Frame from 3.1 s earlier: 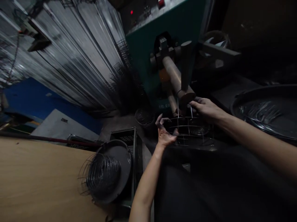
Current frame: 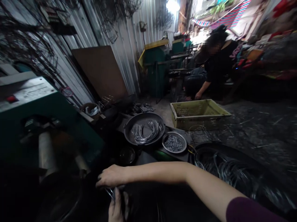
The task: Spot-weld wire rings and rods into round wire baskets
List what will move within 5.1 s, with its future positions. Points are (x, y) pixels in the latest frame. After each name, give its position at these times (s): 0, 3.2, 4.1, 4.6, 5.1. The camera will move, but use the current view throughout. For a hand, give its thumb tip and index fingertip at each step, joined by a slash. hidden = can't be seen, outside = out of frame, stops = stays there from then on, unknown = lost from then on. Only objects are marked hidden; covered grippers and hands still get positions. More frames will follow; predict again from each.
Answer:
round wire basket: hidden (87, 193) (89, 195) (92, 193) (105, 189)

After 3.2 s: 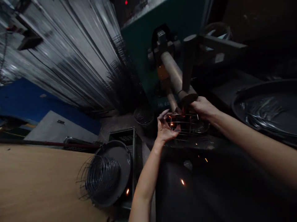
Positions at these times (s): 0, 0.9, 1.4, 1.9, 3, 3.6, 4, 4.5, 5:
round wire basket: (186, 126) (182, 128) (185, 129) (210, 139) (229, 219) (220, 189) (218, 188) (219, 188) (221, 189)
left hand: (180, 127)/(168, 112) (174, 126)/(159, 114) (173, 126)/(161, 113) (199, 134)/(203, 133) (184, 141)/(189, 133) (173, 121)/(177, 118) (173, 121)/(177, 119) (175, 120)/(174, 121) (176, 119)/(175, 121)

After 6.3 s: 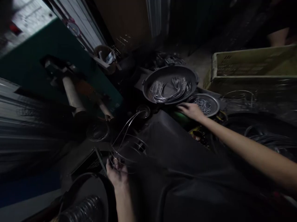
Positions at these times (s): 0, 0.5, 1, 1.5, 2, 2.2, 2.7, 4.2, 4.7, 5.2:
round wire basket: (130, 141) (120, 139) (111, 140) (107, 140) (106, 142) (106, 141) (108, 143) (129, 140) (126, 134) (114, 138)
left hand: (109, 159)/(112, 160) (102, 148)/(107, 149) (95, 154)/(104, 151) (94, 157)/(103, 153) (93, 156)/(102, 152) (91, 155)/(101, 152) (91, 155)/(98, 152) (114, 152)/(115, 150) (108, 146)/(114, 151) (97, 154)/(106, 153)

